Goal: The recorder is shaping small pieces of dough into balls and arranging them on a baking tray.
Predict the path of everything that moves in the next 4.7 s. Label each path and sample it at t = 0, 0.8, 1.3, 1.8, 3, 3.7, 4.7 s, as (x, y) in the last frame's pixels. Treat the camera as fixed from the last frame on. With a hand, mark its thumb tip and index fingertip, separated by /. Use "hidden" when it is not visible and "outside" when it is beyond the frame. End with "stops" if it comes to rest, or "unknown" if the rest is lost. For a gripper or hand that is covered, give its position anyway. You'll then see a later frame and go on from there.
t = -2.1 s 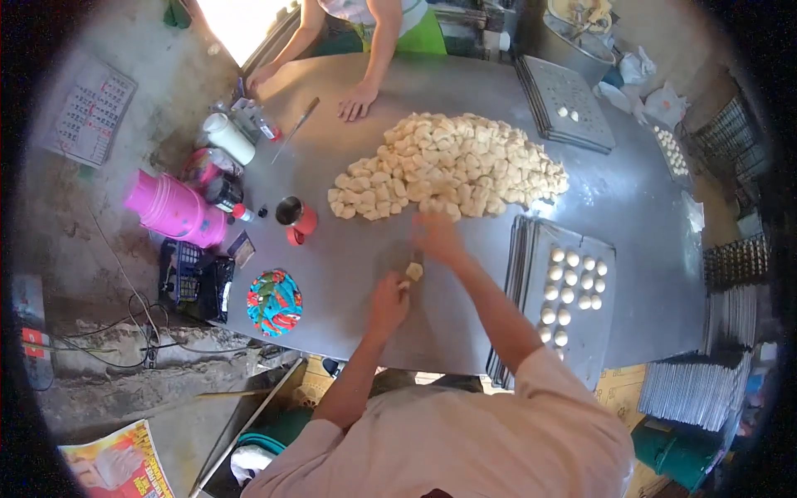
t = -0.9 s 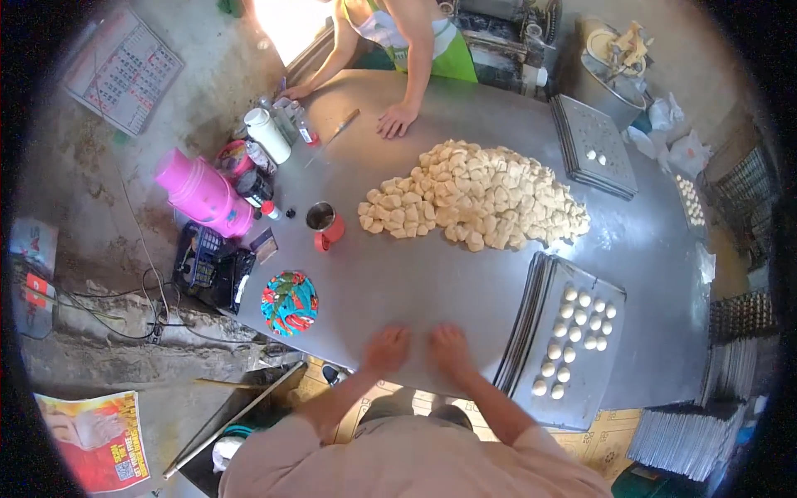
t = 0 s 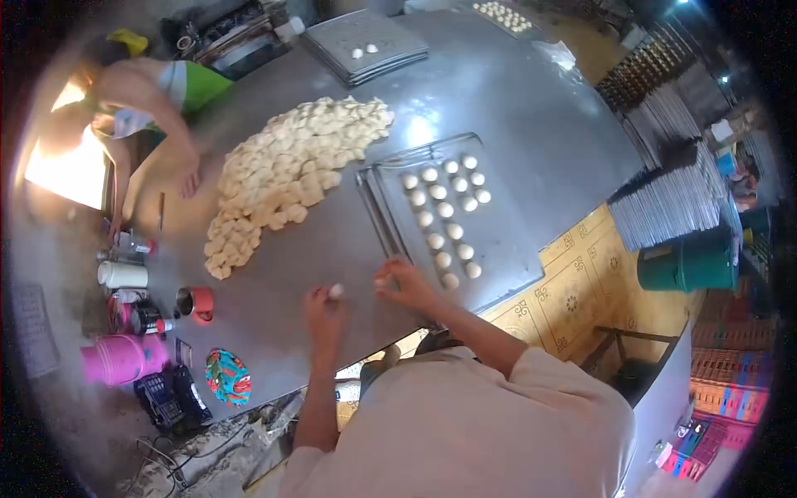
small dough ball: (336, 291) (473, 229) (473, 229) (477, 225) stops
small dough ball: (381, 283) (488, 222) (488, 222) (492, 218) stops
small dough ball: hidden hidden hidden hidden (263, 359) (273, 329) (278, 355)
small dough ball: hidden hidden hidden hidden (370, 270) (344, 271) (362, 286)
small dough ball: hidden hidden hidden hidden (354, 269) (299, 284) (299, 284)
left hand: (343, 300)/(333, 294) (465, 206)/(458, 199) (470, 221)/(463, 212) (457, 231)/(452, 221) (273, 348)/(268, 347) (270, 330)/(262, 324) (294, 339)/(287, 334)
right hand: (386, 286)/(385, 275) (473, 200)/(474, 189) (484, 212)/(486, 197) (496, 225)/(490, 213) (370, 276)/(366, 269) (341, 276)/(341, 268) (344, 305)/(341, 299)

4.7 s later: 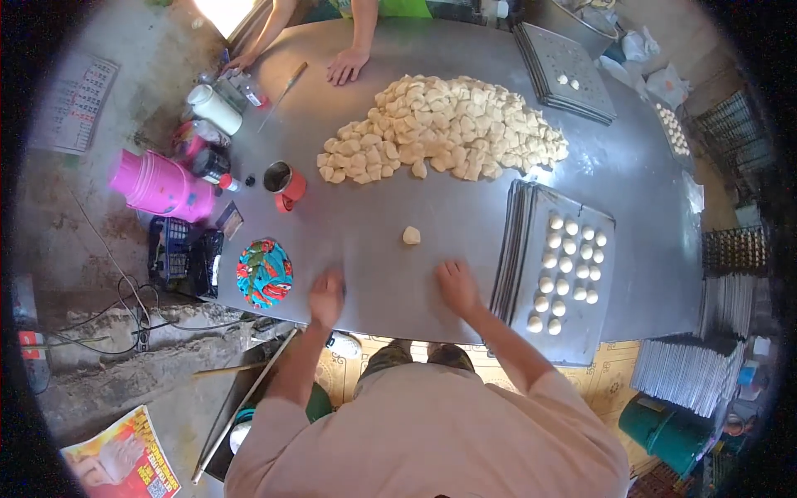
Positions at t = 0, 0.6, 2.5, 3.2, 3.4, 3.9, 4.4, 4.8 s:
small dough ball: (330, 284) (421, 277) (577, 311) stops
small dough ball: (453, 276) (463, 295) (589, 315) stops
small dough ball: (411, 235) (411, 235) (341, 289) (339, 303) (378, 270) (452, 277) (576, 330) (572, 330)
small dough ball: hidden hidden (460, 270) (464, 280) (414, 270) (488, 291) (578, 332) (577, 331)
left hand: (355, 279)/(350, 270) (422, 292)/(420, 277) (357, 254)/(355, 247) (364, 284)/(361, 278) (391, 281)/(382, 270) (451, 290)/(454, 274) (563, 331)/(565, 319) (520, 319)/(519, 309)
right hand: (426, 281)/(426, 274) (463, 304)/(468, 295) (442, 241)/(448, 235) (435, 270)/(437, 267) (418, 276)/(420, 271) (490, 303)/(495, 291) (579, 342)/(585, 332) (582, 339)/(590, 333)

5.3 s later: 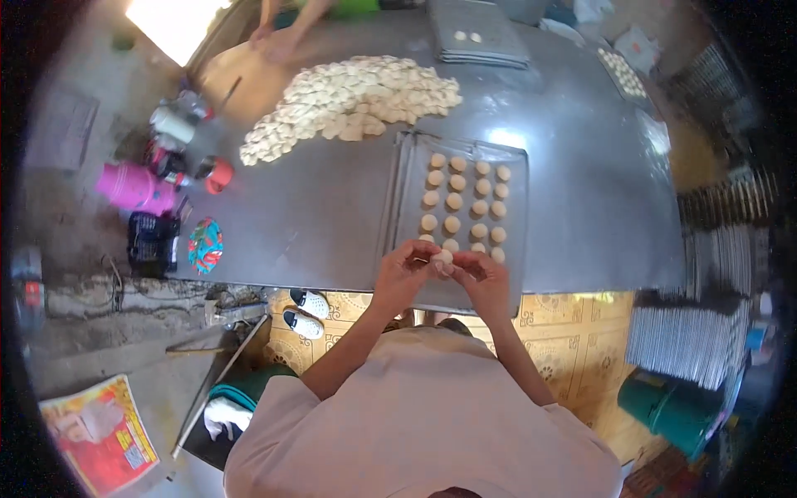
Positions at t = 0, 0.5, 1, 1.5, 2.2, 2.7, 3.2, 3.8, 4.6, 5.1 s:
small dough ball: (443, 259) (407, 244) (388, 237) (337, 242) (314, 226) (309, 230) (318, 263) (357, 234) (496, 283) (492, 275)
left hand: (438, 260)/(435, 253) (392, 242)/(392, 242) (374, 223)/(373, 220) (340, 238)/(339, 237) (325, 235)/(323, 229) (323, 224)/(321, 222) (332, 244)/(329, 241) (370, 245)/(363, 229) (477, 256)/(472, 241) (475, 283)/(473, 269)
right hand: (450, 271)/(454, 260) (412, 251)/(411, 238) (388, 246)/(391, 229) (396, 264)/(396, 245) (477, 244)/(484, 224) (516, 244)/(525, 223) (543, 252)/(555, 238) (559, 269)/(561, 261) (486, 259)/(490, 247) (494, 283)/(494, 274)

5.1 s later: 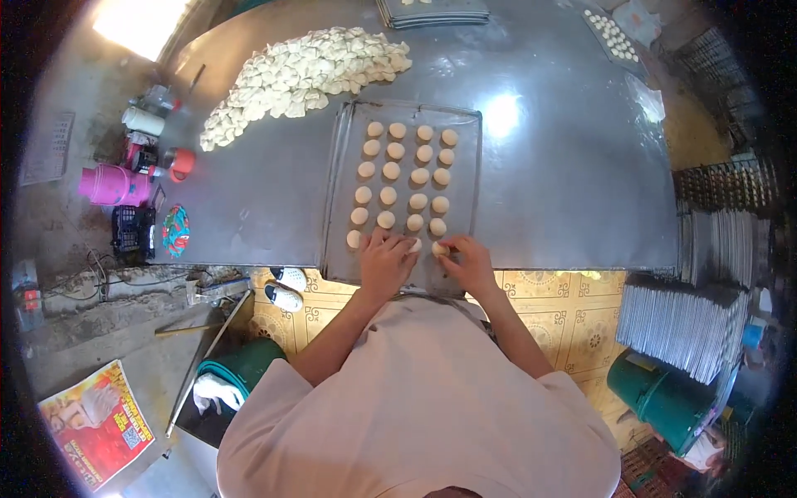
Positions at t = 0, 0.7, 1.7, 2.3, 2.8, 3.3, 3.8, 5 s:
metal baking tray: (403, 199) (403, 198) (405, 197) (529, 205) (650, 212) stops
left hand: (418, 258)/(415, 243) (333, 241)/(326, 236) (320, 236)/(318, 241) (470, 230)/(465, 233) (593, 287)/(596, 273) (484, 190)/(503, 195) (285, 135)/(288, 133) (238, 223)/(235, 219)
right hand: (440, 258)/(442, 247) (468, 261)/(476, 267) (476, 251)/(474, 261) (597, 269)/(596, 273) (575, 282)/(573, 271) (477, 253)/(486, 224) (457, 235)/(464, 223) (287, 158)/(294, 153)

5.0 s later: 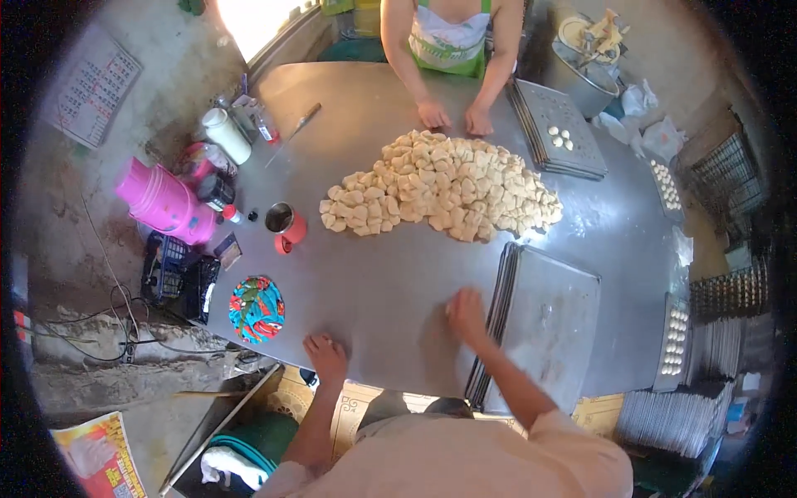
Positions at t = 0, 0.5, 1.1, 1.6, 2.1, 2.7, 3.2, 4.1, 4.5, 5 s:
small dough ball: (323, 349) (370, 323) (336, 336) (349, 358) (382, 321) (539, 290) stops
small dough ball: (462, 305) (412, 319) (448, 314) (444, 346) (439, 330) (555, 294) stops
small dough ball: hidden hidden hidden hidden hidden hidden (422, 280) (349, 342) (346, 349) (369, 339)
small dough ball: hidden hidden hidden hidden hidden hidden hidden (447, 323) (453, 324) (419, 334)
left hand: (350, 326)/(345, 321) (366, 318)/(365, 315) (359, 329)/(358, 324) (364, 336)/(362, 330) (393, 331)/(390, 316) (521, 269)/(517, 260) (428, 280)/(422, 276) (362, 317)/(362, 309) (365, 321)/(363, 316) (374, 328)/(372, 318)
right hand: (440, 279)/(448, 275) (413, 320)/(413, 310) (424, 320)/(426, 314) (422, 335)/(422, 326) (440, 332)/(441, 322) (556, 300)/(558, 294) (504, 283)/(506, 277) (431, 304)/(433, 300) (431, 311)/(431, 303) (417, 328)/(414, 320)

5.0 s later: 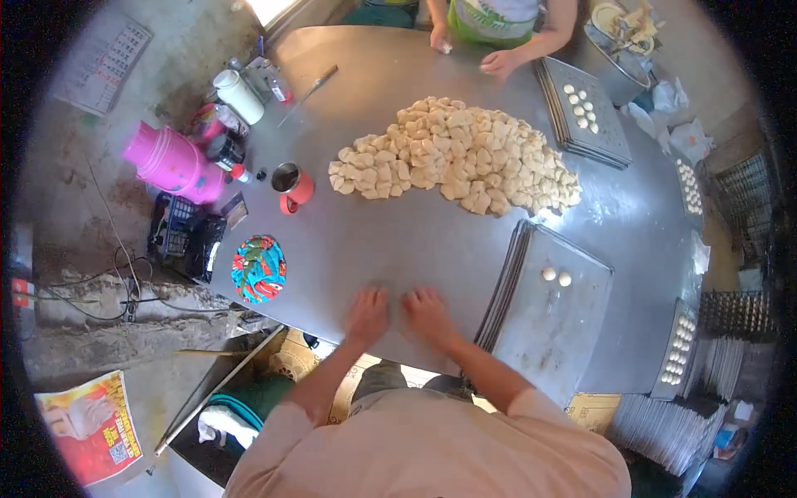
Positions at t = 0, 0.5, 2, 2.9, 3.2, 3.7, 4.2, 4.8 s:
small dough ball: (370, 306) (369, 281) (545, 293) stops
small dough ball: (422, 305) (410, 282) (562, 295) stops
small dough ball: hidden hidden (449, 199) (344, 253) (361, 267) (333, 271) (347, 284) (530, 308)
small dough ball: hidden hidden hidden (437, 260) (421, 270) (439, 272) (431, 286) (544, 313)
left hand: (377, 295)/(376, 284) (385, 297)/(377, 282) (466, 219)/(459, 210) (352, 274)/(350, 266) (363, 282)/(363, 270) (347, 280)/(349, 275) (354, 281)/(345, 266) (533, 316)/(536, 306)
right hand: (420, 299)/(418, 290) (410, 295)/(411, 286) (544, 301)/(549, 294) (428, 276)/(432, 270) (420, 279)/(422, 274) (421, 291)/(421, 282) (411, 285)/(416, 281) (549, 313)/(556, 306)

